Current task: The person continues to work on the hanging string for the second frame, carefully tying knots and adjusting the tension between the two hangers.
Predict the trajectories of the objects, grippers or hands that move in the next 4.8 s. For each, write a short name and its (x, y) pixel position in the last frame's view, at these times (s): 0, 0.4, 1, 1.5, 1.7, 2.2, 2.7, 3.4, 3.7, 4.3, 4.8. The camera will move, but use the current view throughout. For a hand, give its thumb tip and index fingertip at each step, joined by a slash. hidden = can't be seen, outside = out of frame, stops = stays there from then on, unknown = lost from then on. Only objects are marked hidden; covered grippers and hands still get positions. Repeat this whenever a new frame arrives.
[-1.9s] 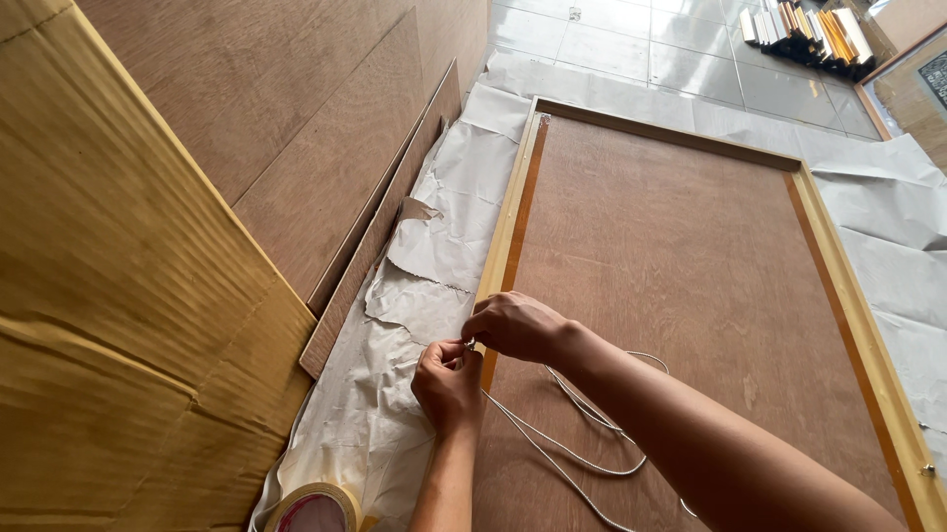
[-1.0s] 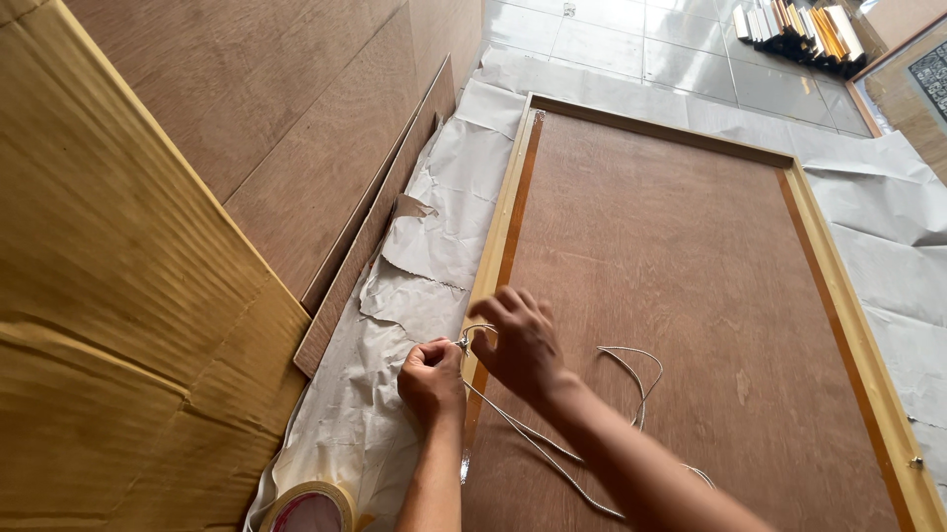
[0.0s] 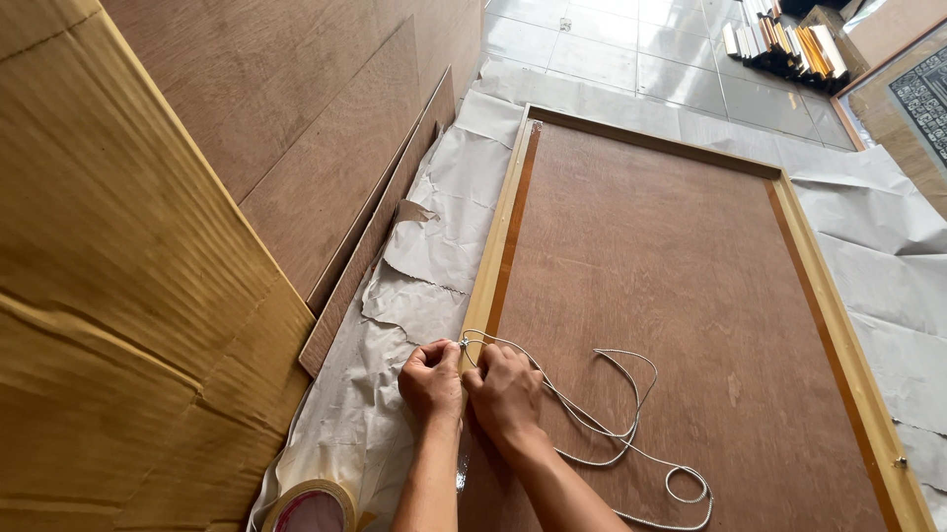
white hanging string: (599, 429) (601, 427) (543, 440) (546, 439) (544, 439) (602, 433) (607, 429) (621, 432) (619, 430) (576, 428) (582, 483)
left hand: (456, 343)/(452, 342) (453, 343)/(455, 340) (462, 337)/(457, 337) (462, 341)/(458, 340) (462, 339)/(458, 338) (462, 340)/(458, 339) (461, 340)/(457, 338) (464, 338)/(458, 337) (457, 336)/(455, 335) (647, 501)/(644, 500) outside
right hand: (473, 370)/(481, 373) (481, 351)/(484, 338) (460, 336)/(464, 338) (465, 340)/(468, 335) (461, 336)/(464, 340) (459, 352)/(470, 357) (477, 368)/(479, 376) (515, 389)/(512, 388) (494, 376)/(496, 386) (671, 518)/outside outside

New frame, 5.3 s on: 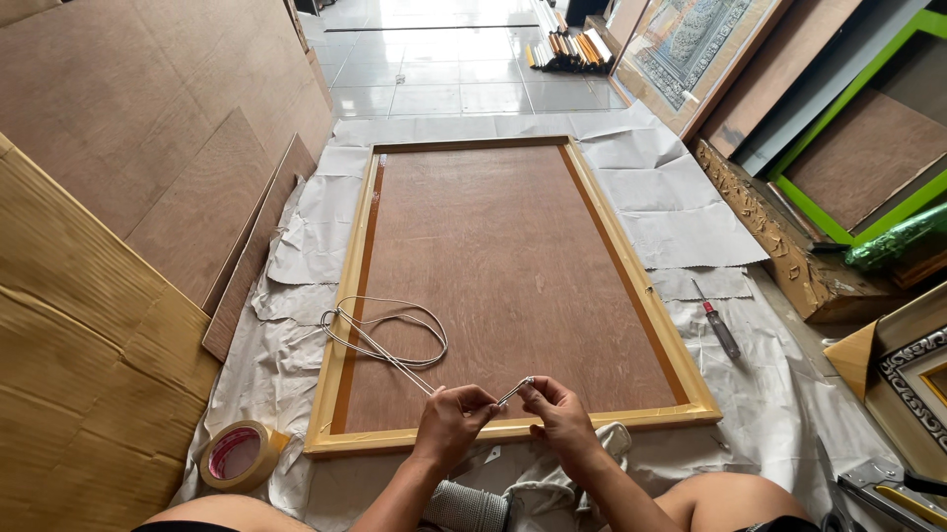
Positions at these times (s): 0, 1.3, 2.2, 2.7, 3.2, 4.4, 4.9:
white hanging string: (397, 352) (427, 364) (544, 364) (530, 368) (541, 343) (600, 332) (652, 343)
left hand: (503, 406)/(497, 413) (559, 447)/(545, 463) (469, 368)/(469, 378) (419, 378)/(387, 355) (537, 380)/(539, 336) (675, 313)/(688, 313) (644, 330)/(642, 336)
right hand: (519, 386)/(521, 390) (505, 411)/(497, 417) (480, 401)/(479, 354) (502, 358)/(524, 375) (582, 347)/(581, 363) (691, 312)/(686, 320) (718, 298)/(711, 297)

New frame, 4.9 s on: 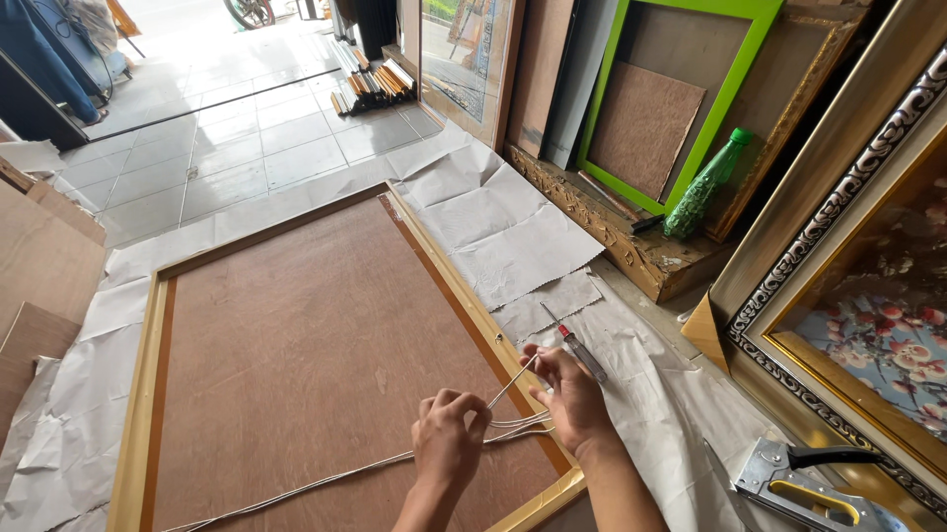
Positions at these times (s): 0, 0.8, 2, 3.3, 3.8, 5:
white hanging string: (496, 432) (513, 420) (504, 436) (505, 440) stops
screwdriver with red collar: (573, 343) (573, 343) (573, 343) (573, 343) (573, 343) (558, 308)
left hand: (487, 412)/(489, 418) (488, 369)/(491, 361) (492, 350)/(495, 346) stops
right hand: (540, 355)/(534, 354) (513, 344)/(515, 341) (514, 363)/(517, 369) (513, 366)/(514, 369) (521, 367)/(524, 368) (559, 314)/(572, 301)

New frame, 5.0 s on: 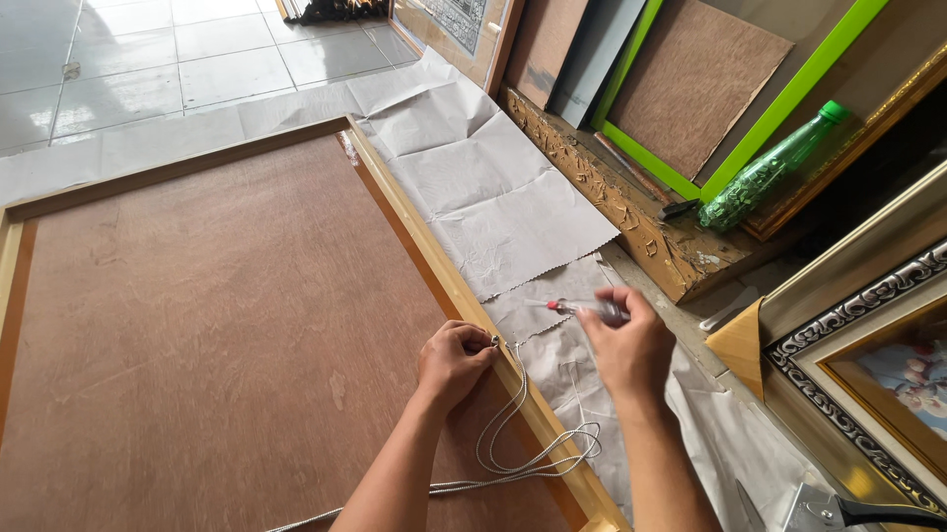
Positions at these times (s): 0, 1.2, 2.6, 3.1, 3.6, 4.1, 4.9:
screwdriver with red collar: (583, 307) (515, 296) (521, 298) (521, 296) (517, 303) (497, 288) (522, 298)
right hand: (584, 315)/(601, 299) (509, 288)/(526, 257) (511, 290)/(539, 265) (519, 287)/(520, 253) (527, 255)/(534, 261) (496, 243)/(503, 252) (561, 239)/(524, 266)

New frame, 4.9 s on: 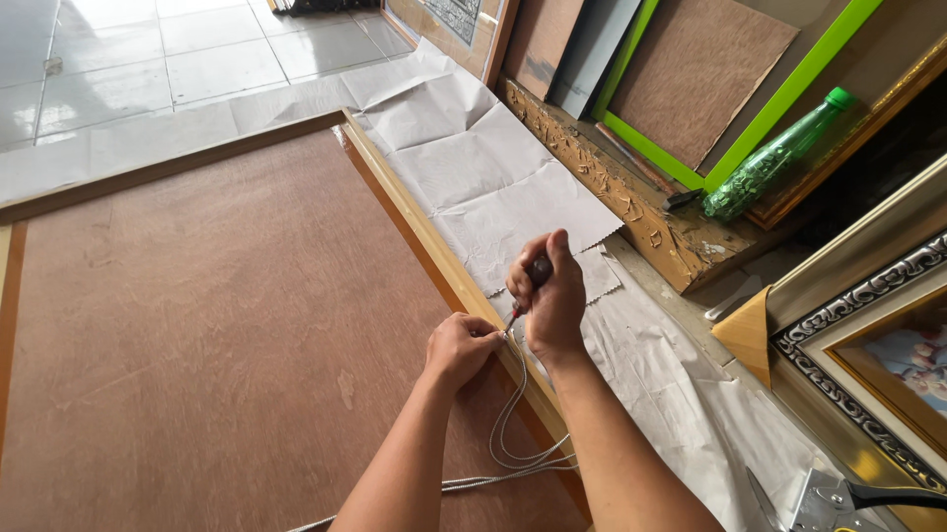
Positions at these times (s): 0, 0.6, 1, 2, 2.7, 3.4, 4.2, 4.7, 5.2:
screwdriver with red collar: (527, 291) (541, 309) (546, 298) (540, 288) (527, 292) (543, 289) (603, 272) (604, 371) (605, 479)
small metal D-ring hanger with screw: (502, 335) (499, 335) (500, 334) (501, 336) (497, 336) (499, 339) (491, 315) (445, 457) outside
left hand: (500, 337)/(500, 336) (489, 346)/(493, 340) (490, 341)/(497, 335) (500, 342)/(496, 337) (493, 355)/(494, 338) (497, 348)/(497, 338) (491, 320)/(489, 319) (440, 466)/(446, 474) outside
right hand: (565, 230)/(528, 258) (585, 260)/(566, 277) (602, 252)/(558, 272) (599, 239)/(555, 250) (539, 241)/(552, 246) (578, 237)/(558, 240) (664, 226)/(625, 206) (535, 392)/(542, 377) outside

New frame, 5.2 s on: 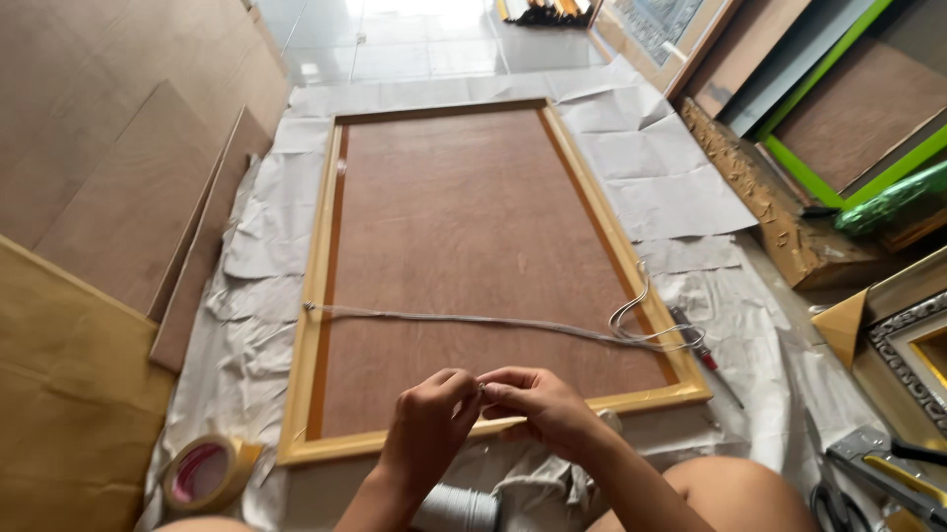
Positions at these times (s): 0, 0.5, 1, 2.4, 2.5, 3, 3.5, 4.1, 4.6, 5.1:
left hand: (474, 394)/(462, 410) (476, 410)/(480, 387) (468, 408)/(468, 381) (474, 404)/(466, 379) (475, 405)/(465, 380) (486, 410)/(482, 392) (480, 399)/(482, 383) (481, 400)/(481, 395) (486, 405)/(482, 401) (445, 380)/(440, 374)
right hand: (484, 388)/(473, 388) (488, 406)/(489, 394) (480, 402)/(479, 391) (482, 403)/(481, 391) (481, 407)/(484, 391) (478, 406)/(481, 397) (500, 406)/(497, 405) (484, 389)/(474, 395) (482, 398)/(482, 404) (474, 365)/(470, 358)

